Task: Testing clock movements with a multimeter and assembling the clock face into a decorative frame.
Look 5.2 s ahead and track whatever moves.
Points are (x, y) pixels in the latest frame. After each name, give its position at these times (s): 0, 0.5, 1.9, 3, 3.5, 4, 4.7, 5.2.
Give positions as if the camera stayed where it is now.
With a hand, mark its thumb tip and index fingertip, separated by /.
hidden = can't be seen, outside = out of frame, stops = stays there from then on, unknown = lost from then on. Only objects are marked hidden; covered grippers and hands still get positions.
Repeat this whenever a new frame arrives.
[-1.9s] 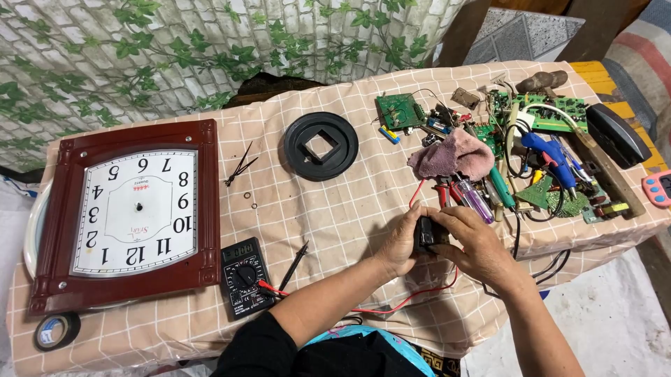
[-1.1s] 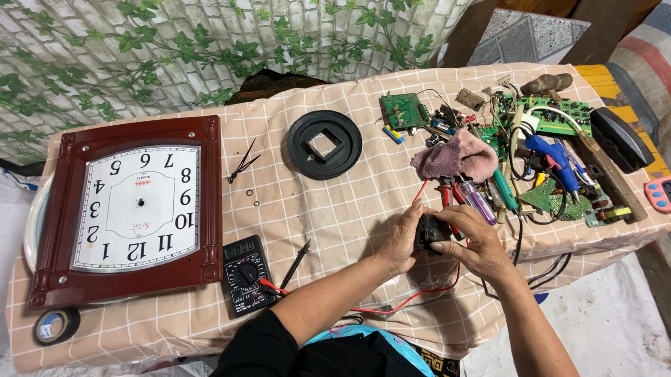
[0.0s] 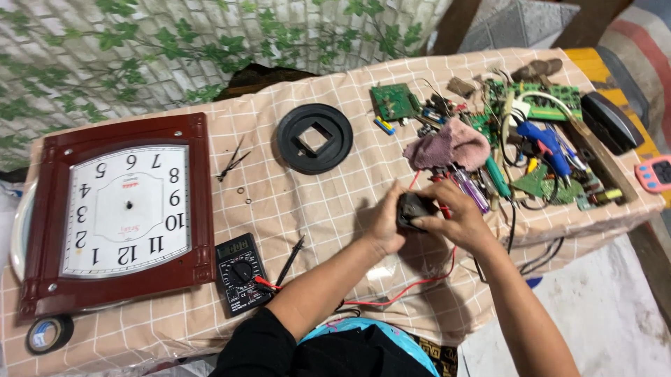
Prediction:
black square clock movement: (414, 210) (391, 187) (382, 185) (379, 186) (380, 185) (390, 193) (390, 192) (395, 192)
left hand: (398, 178)/(423, 194) (371, 164)/(397, 170) (363, 160)/(389, 170) (362, 163)/(386, 173) (360, 160)/(387, 169) (375, 165)/(400, 175) (374, 164)/(401, 173) (381, 165)/(404, 174)
right hand: (415, 222)/(418, 193) (504, 225)/(504, 219) (507, 269)/(519, 261) (456, 272)/(471, 254) (420, 271)/(426, 253) (427, 206)/(428, 201) (433, 205)/(429, 200) (421, 196)/(425, 177)

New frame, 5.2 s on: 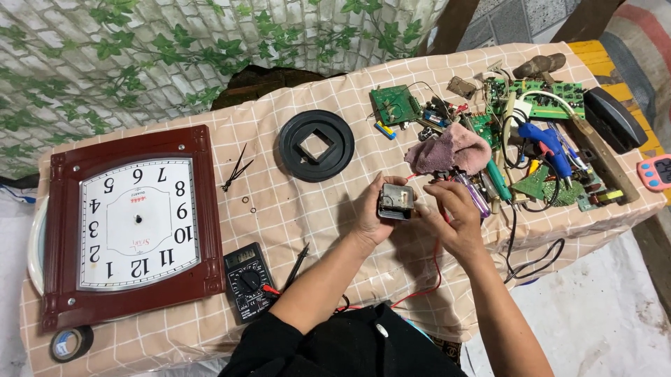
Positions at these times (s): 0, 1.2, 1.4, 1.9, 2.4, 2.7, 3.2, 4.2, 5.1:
black square clock movement: (395, 201) (405, 213) (404, 214) (412, 206) (412, 210) (415, 210) (406, 208) (413, 206) (406, 212)
left hand: (381, 175)/(404, 182) (389, 185)/(407, 193) (386, 186)/(404, 195) (424, 206)/(417, 204) (421, 206)/(420, 209) (407, 195)/(410, 204) (403, 190)/(413, 208) (410, 190)/(414, 198) (404, 192)/(411, 195)
right hand: (420, 206)/(424, 187) (404, 226)/(406, 199) (403, 229)/(405, 199) (414, 217)/(423, 193) (411, 223)/(425, 200) (416, 231)/(431, 192) (436, 214)/(430, 197) (428, 202)/(429, 192) (406, 223)/(432, 196)

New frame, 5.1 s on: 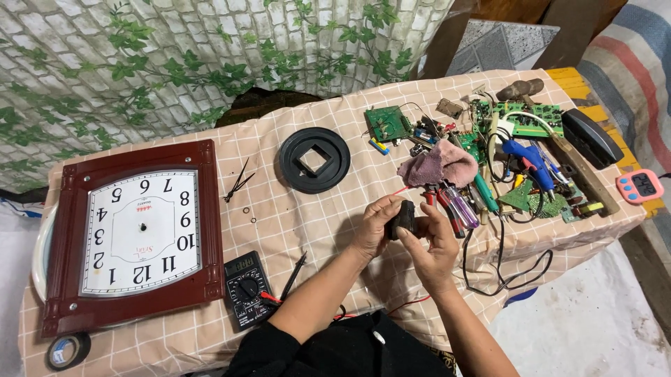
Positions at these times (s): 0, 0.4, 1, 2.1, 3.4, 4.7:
black square clock movement: (402, 220) (404, 222) (387, 203) (385, 203) (405, 225) (408, 225)
left hand: (399, 201)/(406, 204) (400, 199)/(406, 205) (376, 184)/(394, 184) (368, 186)/(388, 187) (397, 201)/(409, 213) (398, 203)/(419, 210)
right hand: (401, 229)/(425, 204) (413, 207)/(419, 191) (429, 200)/(429, 195) (416, 229)/(416, 222) (404, 219)/(407, 216) (425, 236)/(425, 217)

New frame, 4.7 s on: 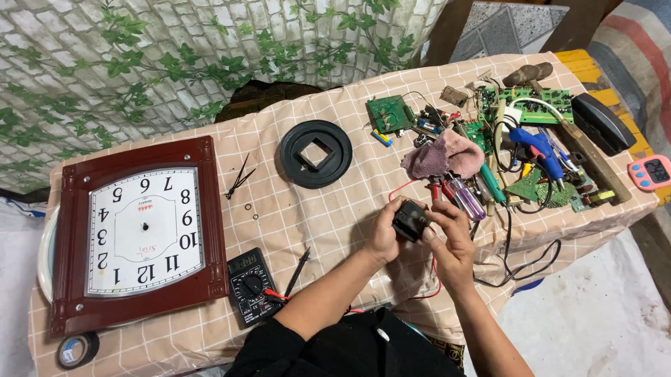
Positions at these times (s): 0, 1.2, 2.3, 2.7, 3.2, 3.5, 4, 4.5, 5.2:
left hand: (399, 198)/(421, 205) (406, 203)/(419, 205) stops
right hand: (428, 232)/(428, 212) (411, 225)/(414, 221) (419, 237)/(414, 223) (418, 230)/(420, 225) (413, 227)/(417, 224) (413, 228)/(418, 229) (416, 230)/(418, 226) (412, 226)/(419, 226) (411, 223)/(413, 221)

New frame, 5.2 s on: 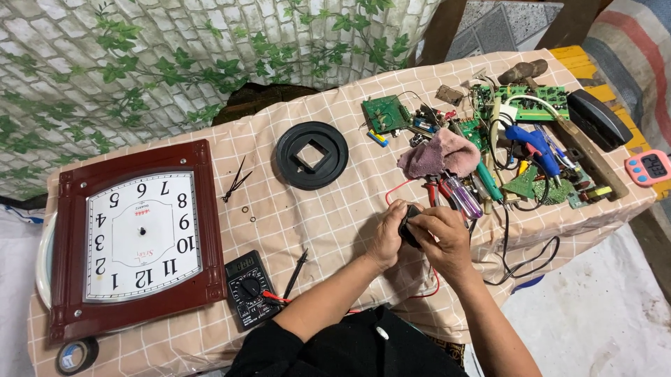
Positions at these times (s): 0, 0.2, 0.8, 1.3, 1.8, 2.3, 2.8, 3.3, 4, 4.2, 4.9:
black square clock movement: (410, 225) (410, 222) (408, 223) (408, 225) (407, 222) (408, 223) (409, 224) (408, 223) (409, 221) (408, 216) (403, 211)
left hand: (405, 202)/(417, 210) (400, 203)/(415, 207) (400, 197)/(417, 212) (403, 203)/(414, 206) (396, 201)/(412, 205) (396, 200)/(406, 200) (397, 202)/(409, 207) (395, 201)/(405, 201) (397, 200)/(407, 200) (396, 195)/(405, 196) (400, 192)/(400, 191)
right hand: (407, 223)/(409, 221) (406, 223)/(409, 222) (416, 221)/(416, 215) (408, 222)/(409, 220) (405, 221)/(411, 222) (409, 224)/(408, 220) (405, 223)/(409, 222) (409, 224)/(410, 219) (417, 222)/(423, 212) (407, 238)/(430, 201) (395, 228)/(420, 192)

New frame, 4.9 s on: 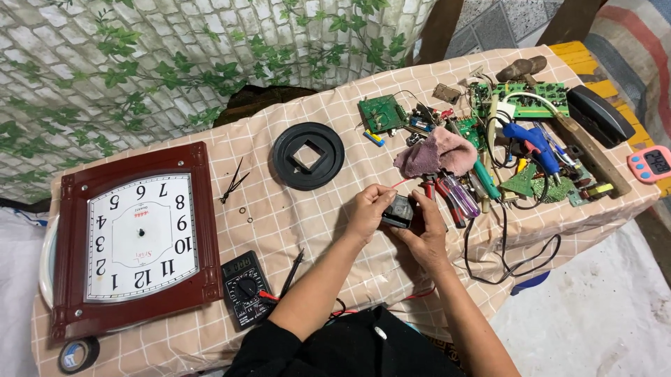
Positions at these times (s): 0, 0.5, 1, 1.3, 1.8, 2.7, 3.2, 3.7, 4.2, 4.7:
black square clock movement: (398, 210) (403, 208) (412, 204) (411, 205) (414, 201) (418, 202) (418, 203) (416, 204) stops
left hand: (397, 192)/(397, 191) (394, 190)/(398, 189) (400, 199)/(404, 199) (397, 201)/(401, 204) (403, 206)/(398, 186) (405, 200)/(409, 198) (402, 199)/(403, 195) (400, 196)/(401, 194) stops
right hand: (391, 227)/(415, 191) (395, 225)/(419, 194) (398, 220)/(428, 191) (397, 222)/(425, 193) (401, 219)/(432, 191) stops

